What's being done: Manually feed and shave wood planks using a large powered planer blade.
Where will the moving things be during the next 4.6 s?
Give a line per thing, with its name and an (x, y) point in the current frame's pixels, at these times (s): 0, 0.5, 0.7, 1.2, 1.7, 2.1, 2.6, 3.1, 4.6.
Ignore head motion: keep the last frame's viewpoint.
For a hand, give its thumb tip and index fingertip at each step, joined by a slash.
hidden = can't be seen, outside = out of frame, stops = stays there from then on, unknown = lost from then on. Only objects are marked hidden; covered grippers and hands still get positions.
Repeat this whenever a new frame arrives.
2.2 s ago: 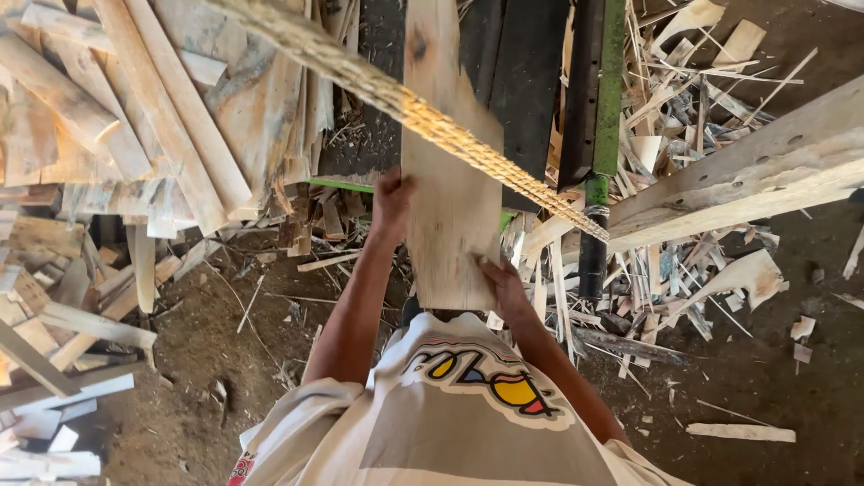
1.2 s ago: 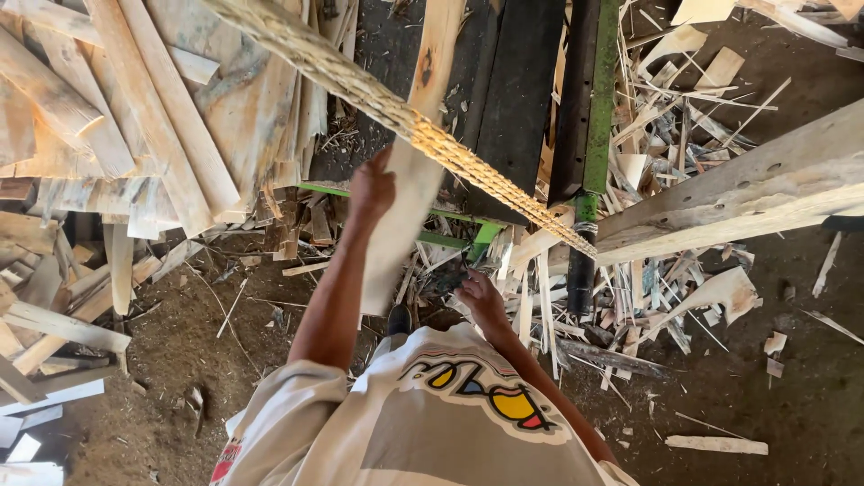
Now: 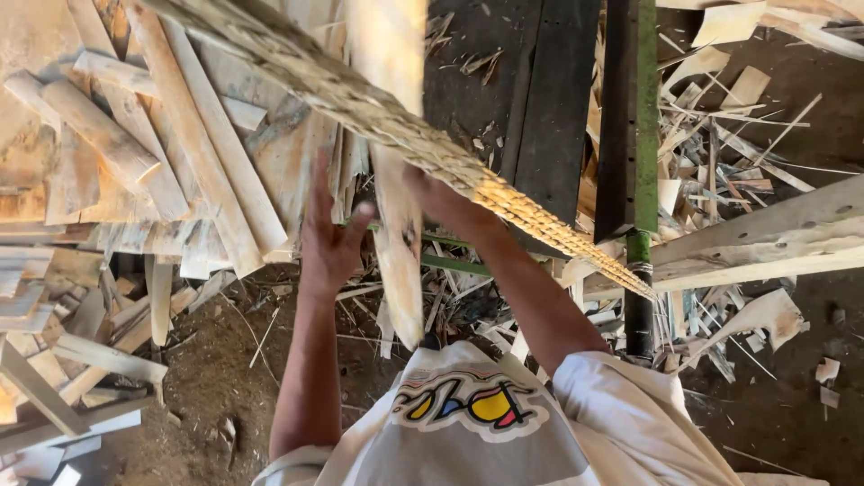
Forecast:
thin notched wood veneer plank: (391, 128) (273, 243) (273, 274) (359, 209) (445, 186) (371, 133) (466, 163) (499, 205) (515, 215)
left hand: (368, 206)/(319, 154) (218, 231)/(207, 216) (175, 282)/(167, 272) (226, 309)/(247, 281) (293, 317)/(292, 310) (349, 179)/(350, 172) (452, 96)/(450, 93) (460, 201)/(460, 198) (481, 292)/(470, 262)
right hand: (407, 159)/(406, 140) (363, 286)/(337, 261) (387, 276)/(363, 252) (396, 197)/(384, 193) (449, 170)/(440, 160) (448, 223)/(471, 194) (480, 291)/(491, 269) (527, 294)/(533, 286) (539, 309)/(546, 281)

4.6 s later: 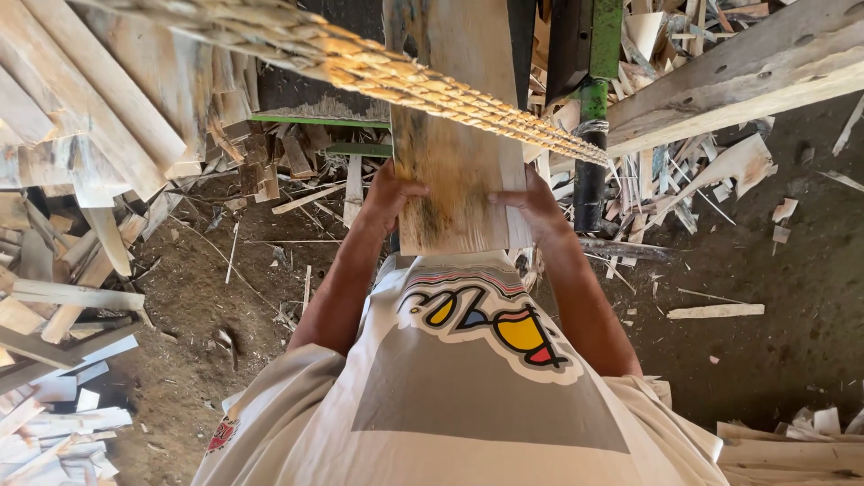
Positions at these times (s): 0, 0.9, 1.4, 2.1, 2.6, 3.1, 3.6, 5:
thin notched wood veneer plank: (455, 88) (459, 47) (466, 49) (441, 57) (435, 30) (436, 25) (417, 36) (440, 55)
left hand: (426, 188)/(412, 154) (430, 158)/(402, 117) (443, 149)/(426, 113) (388, 186)/(357, 92) (395, 183)/(349, 107) (408, 175)/(397, 142) (391, 186)/(369, 145) (417, 197)/(401, 166)
right hand: (491, 198)/(501, 164) (491, 187)/(495, 141) (494, 191)/(503, 126) (518, 152)/(525, 95) (510, 178)/(514, 112) (500, 207)/(504, 160) (465, 220)/(459, 193) (493, 217)/(493, 193)

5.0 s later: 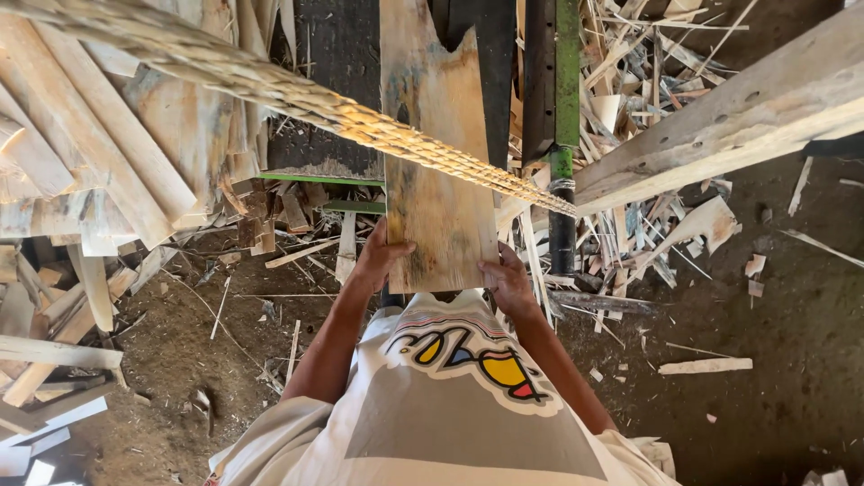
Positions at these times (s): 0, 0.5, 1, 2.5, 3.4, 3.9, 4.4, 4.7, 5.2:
thin notched wood veneer plank: (435, 121) (443, 117) (465, 120) (486, 116) (485, 138) (475, 128) (468, 126) (469, 117) (469, 114)
green cutter blade lever with black handle: (562, 81) (562, 81) (562, 81) (556, 49) (546, 56) (584, 53) (607, 58) (597, 52) (568, 57)
left hand: (412, 244)/(397, 216) (417, 260)/(392, 227) (424, 277)/(417, 235) (458, 252)/(438, 226) (459, 277)/(454, 245) (442, 267)/(441, 238) stops
right hand: (483, 264)/(482, 242) (482, 284)/(487, 264) (488, 294)/(495, 270) (540, 232)/(552, 201) (535, 240)/(546, 208) (499, 242)/(521, 204) (515, 241)/(536, 202) (515, 241)/(534, 204) (504, 241)/(525, 213)

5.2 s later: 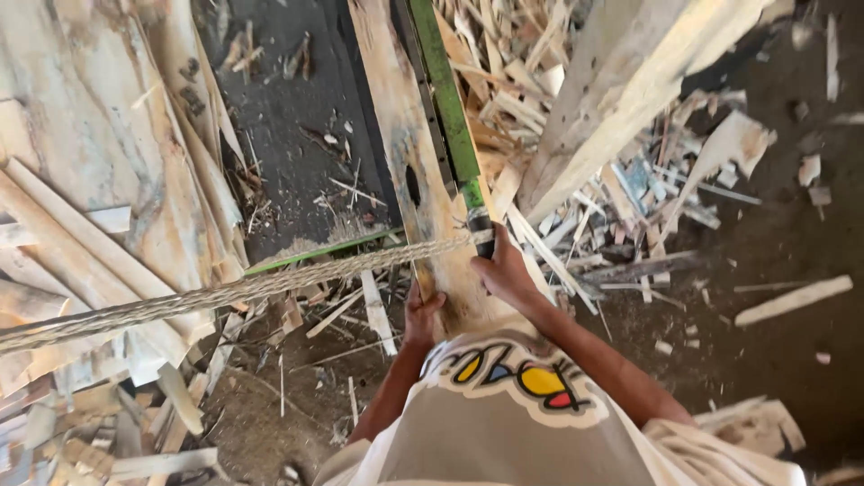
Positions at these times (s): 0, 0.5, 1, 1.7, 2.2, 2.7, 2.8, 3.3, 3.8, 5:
thin notched wood veneer plank: (412, 155) (413, 153) (413, 127) (407, 110) (398, 113) (398, 108) (396, 110) (392, 105) (395, 105) (371, 128)
green cutter blade lever with black handle: (444, 94) (443, 94) (454, 86) (440, 111) (446, 116) (460, 118) (460, 119) (457, 115) (455, 121) (458, 99)
left hand: (444, 298)/(433, 270) (442, 295)/(432, 267) (430, 244)/(414, 220) (420, 190)/(396, 173) (411, 189)/(392, 166) (404, 172)/(382, 150) (404, 172)/(382, 150) (403, 172)/(381, 151) (398, 176)/(371, 154) (425, 236)/(364, 212)
right hand: (474, 259)/(487, 225) (476, 256)/(487, 228) (470, 252)/(480, 219) (468, 254)/(477, 228) (472, 258)/(492, 222) (487, 266)/(506, 229) (486, 264)/(505, 228) (486, 270)/(506, 228) (485, 267)/(504, 236) (494, 191)/(502, 183)

